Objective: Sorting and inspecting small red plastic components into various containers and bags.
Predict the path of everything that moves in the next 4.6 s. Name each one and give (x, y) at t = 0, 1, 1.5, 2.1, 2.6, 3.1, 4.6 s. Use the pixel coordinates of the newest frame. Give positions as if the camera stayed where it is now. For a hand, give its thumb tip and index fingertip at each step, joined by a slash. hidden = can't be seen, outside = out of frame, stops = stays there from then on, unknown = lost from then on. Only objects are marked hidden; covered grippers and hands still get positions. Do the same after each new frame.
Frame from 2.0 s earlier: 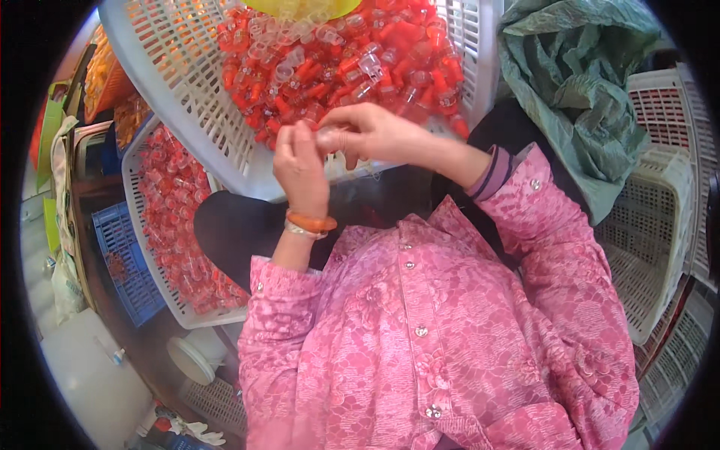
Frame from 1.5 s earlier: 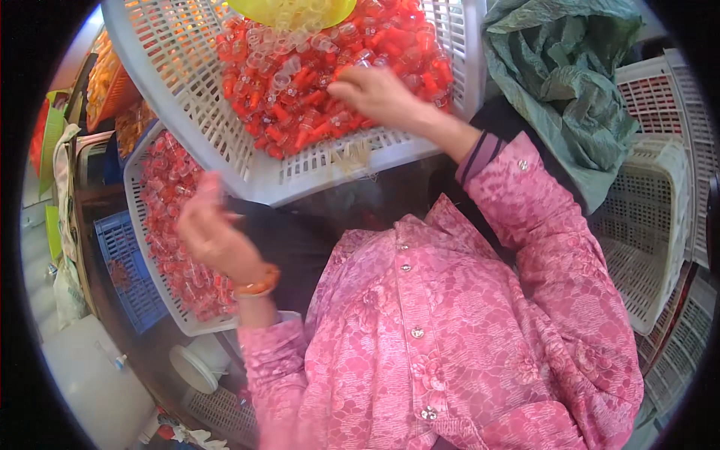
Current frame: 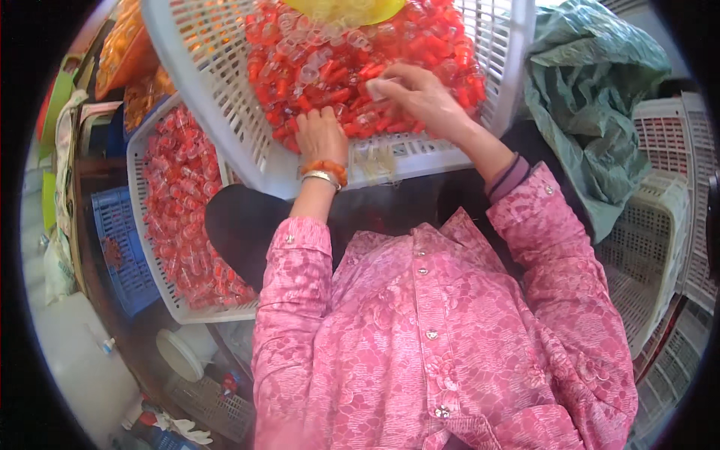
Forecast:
small red plastic bottle: hidden (332, 125) (346, 131) (340, 153) (240, 179) hidden hidden
clear plastic cap: (377, 89) (369, 102) (356, 110) (352, 149) (239, 157) hidden hidden
left hand: (332, 118)/(326, 111) (333, 120)/(315, 110) (336, 110)/(330, 123) (334, 133)/(338, 147) (228, 183)/(230, 175) (301, 131)/(295, 133) (332, 170)/(331, 168)
right hand: (376, 83)/(375, 86) (366, 102)/(360, 92) (361, 115)/(354, 95) (347, 134)/(349, 155) (356, 98)/(359, 100) (313, 74)/(321, 59) (339, 157)/(344, 193)

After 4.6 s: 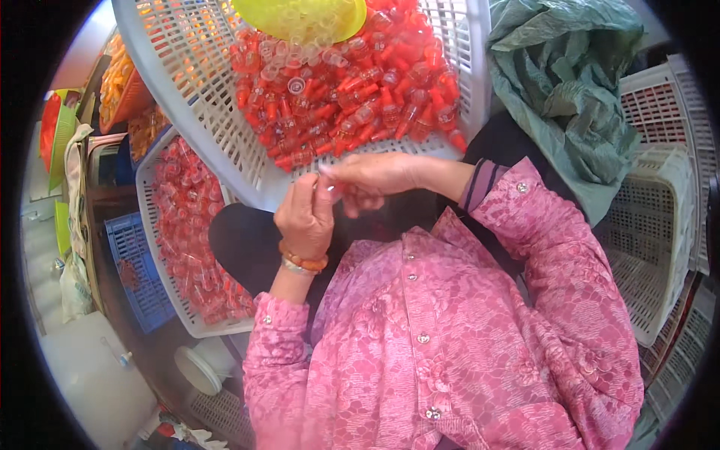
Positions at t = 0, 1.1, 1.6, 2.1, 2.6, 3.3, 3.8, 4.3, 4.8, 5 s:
small red plastic bottle: (322, 191) (218, 196) hidden hidden hidden hidden hidden hidden hidden hidden
clear plastic cap: (333, 188) (219, 179) hidden hidden hidden hidden hidden hidden hidden hidden
small red plastic bottle: hidden hidden hidden (321, 115) (321, 162) (325, 178) (329, 193) (220, 205) hidden hidden
clear plastic cap: hidden (298, 83) (333, 83) (353, 91) (337, 152) (336, 179) (338, 191) (217, 191) hidden hidden
left hand: (314, 183)/(314, 181) (204, 199)/(212, 194) (304, 107)/(296, 110) (305, 110)/(315, 114) (297, 138)/(314, 152) (309, 154)/(314, 164) (314, 171)/(320, 180) (216, 207)/(206, 203) (290, 130)/(286, 126) (310, 130)/(298, 121)
right hand: (322, 170)/(332, 203) (307, 93)/(318, 80) (335, 78)/(334, 64) (356, 93)/(357, 88) (334, 146)/(333, 146) (330, 163)/(340, 189) (331, 176)/(340, 195) (305, 126)/(317, 123) (316, 114)/(315, 93) (337, 100)/(331, 81)

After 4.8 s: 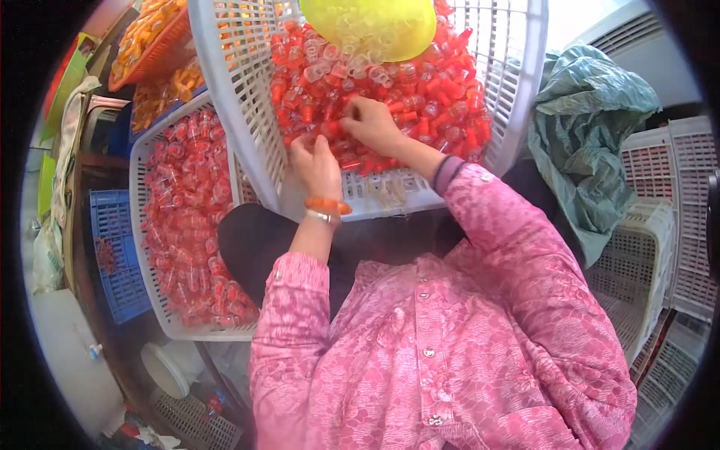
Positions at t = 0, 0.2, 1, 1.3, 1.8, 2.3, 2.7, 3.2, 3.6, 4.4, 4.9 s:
small red plastic bottle: hidden (328, 138) (355, 123) (367, 156) (386, 180) (360, 186) (196, 184) hidden hidden hidden hidden
clear plastic cap: hidden (377, 100) (403, 131) (385, 152) (396, 179) (371, 187) (187, 166) hidden hidden hidden hidden
small red plastic bottle: hidden hidden hidden hidden hidden hidden hidden hidden (353, 158) (370, 191) (171, 226)
clear plastic cap: hidden hidden hidden hidden hidden hidden hidden (411, 114) (400, 136) (381, 192) (159, 209)
left hand: (318, 136)/(312, 131) (334, 141)/(322, 128) (356, 132)/(348, 129) (363, 142)/(366, 148) (382, 163)/(377, 167) (351, 172)/(356, 179) (202, 188)/(195, 186) (383, 149)/(372, 139) (342, 152)/(338, 151) (361, 183)/(362, 189) (185, 214)/(175, 207)
right hand: (344, 127)/(345, 105) (371, 117)/(368, 97) (411, 128)/(402, 120) (391, 145)/(380, 140) (394, 157)/(393, 184) (371, 183)/(367, 189) (357, 112)/(356, 92) (406, 115)/(401, 102) (401, 131)/(397, 122) (382, 171)/(387, 195) (349, 115)/(351, 94)

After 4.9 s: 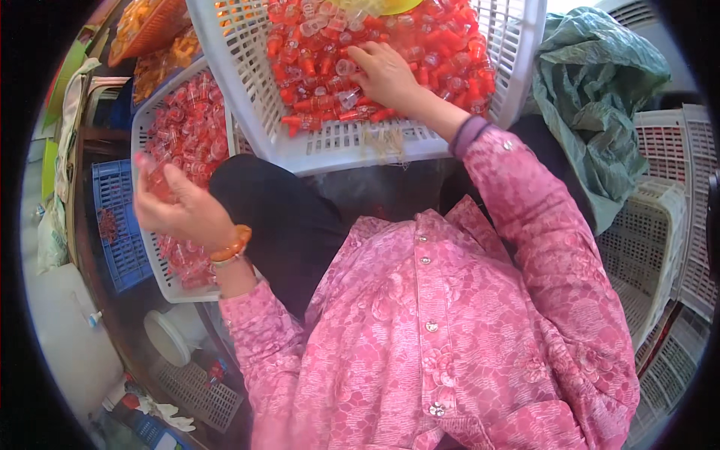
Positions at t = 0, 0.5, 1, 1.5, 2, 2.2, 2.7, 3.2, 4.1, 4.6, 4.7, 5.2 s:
small red plastic bottle: hidden hidden (384, 114) (348, 126) (349, 126) (361, 139) (178, 170) hidden hidden hidden hidden hidden
clear plastic cap: (347, 67) (416, 52) (406, 74) (388, 90) (364, 121) (375, 140) (167, 148) hidden hidden hidden hidden hidden
clear plastic cap: hidden hidden hidden hidden hidden hidden (342, 100) (355, 98) (440, 41) (485, 49) (480, 52) (427, 41)
left hand: (169, 166)/(161, 161) (392, 108)/(386, 98) (371, 107)/(368, 99) (330, 106)/(346, 109) (336, 98)/(344, 112) (354, 113)/(352, 124) (170, 179)/(163, 173) (240, 282)/(222, 292) (313, 280)/(310, 284) (280, 263)/(280, 257) (275, 261)/(275, 256) (328, 157)/(324, 150)
right hand: (347, 70)/(348, 49) (421, 38)/(404, 41) (402, 70)/(403, 63) (379, 92)/(374, 88) (364, 115)/(361, 126) (371, 118)/(368, 148) (352, 99)/(353, 81) (361, 93)/(354, 77) (448, 33)/(442, 22) (495, 38)/(488, 24) (491, 42)/(483, 32) (442, 36)/(429, 36)

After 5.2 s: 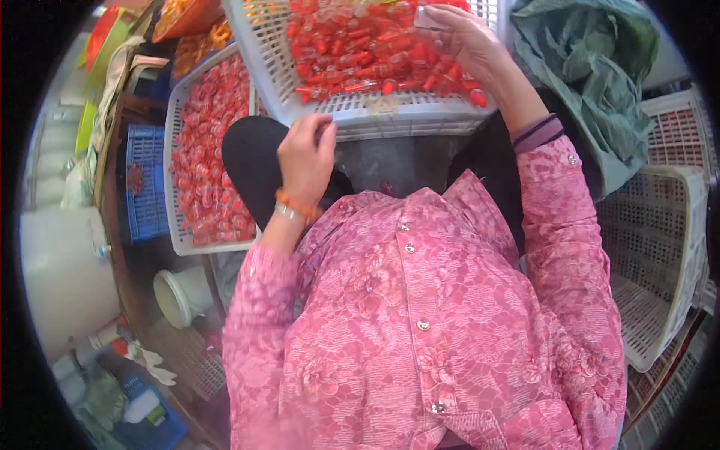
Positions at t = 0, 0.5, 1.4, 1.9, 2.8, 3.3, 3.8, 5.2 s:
small red plastic bottle: hidden hidden (355, 97) (366, 101) (362, 113) (166, 182) hidden hidden
clear plastic cap: (428, 18) (410, 40) (376, 85) (378, 96) (372, 108) (163, 174) hidden hidden
left hand: (332, 129)/(328, 122) (316, 94)/(315, 90) (347, 81)/(351, 90) (347, 86)/(356, 96) (368, 103)/(365, 107) (166, 166)/(163, 167) (336, 45)/(318, 36) (371, 73)/(365, 55)
right hand: (443, 14)/(431, 15) (451, 2)/(439, 13) (370, 81)/(367, 88) (374, 76)/(376, 102) (375, 104)/(380, 128) (373, 15)/(369, 1) (400, 45)/(405, 35) (390, 34)/(390, 43)

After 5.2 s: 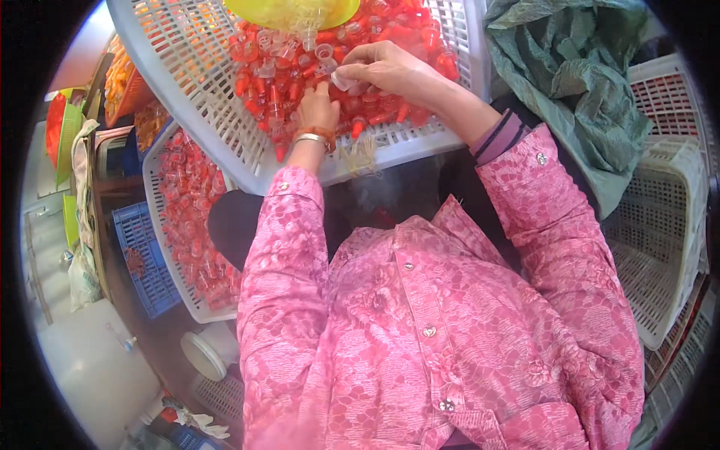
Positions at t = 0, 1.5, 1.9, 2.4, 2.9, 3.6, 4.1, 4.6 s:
small red plastic bottle: hidden (329, 157) (168, 235) hidden hidden hidden hidden hidden
clear plastic cap: (343, 79) (342, 156) (165, 221) hidden hidden hidden hidden hidden
small red plastic bottle: hidden hidden hidden hidden (311, 117) (316, 196) (299, 182) (315, 183)
clear plastic cap: hidden hidden hidden (355, 60) (335, 89) (335, 185) hidden hidden
left hand: (330, 100)/(319, 84) (314, 144)/(315, 148) (166, 222)/(158, 226) (286, 110)/(273, 104) (290, 115)/(302, 118) (300, 185)/(304, 187) (269, 185)/(292, 191) (299, 172)/(319, 183)
right hand: (339, 71)/(341, 77) (327, 137)/(334, 159) (324, 78)/(322, 66) (351, 52)/(359, 46) (330, 86)/(332, 77) (319, 163)/(330, 178) (313, 131)/(297, 128) (319, 177)/(321, 171)

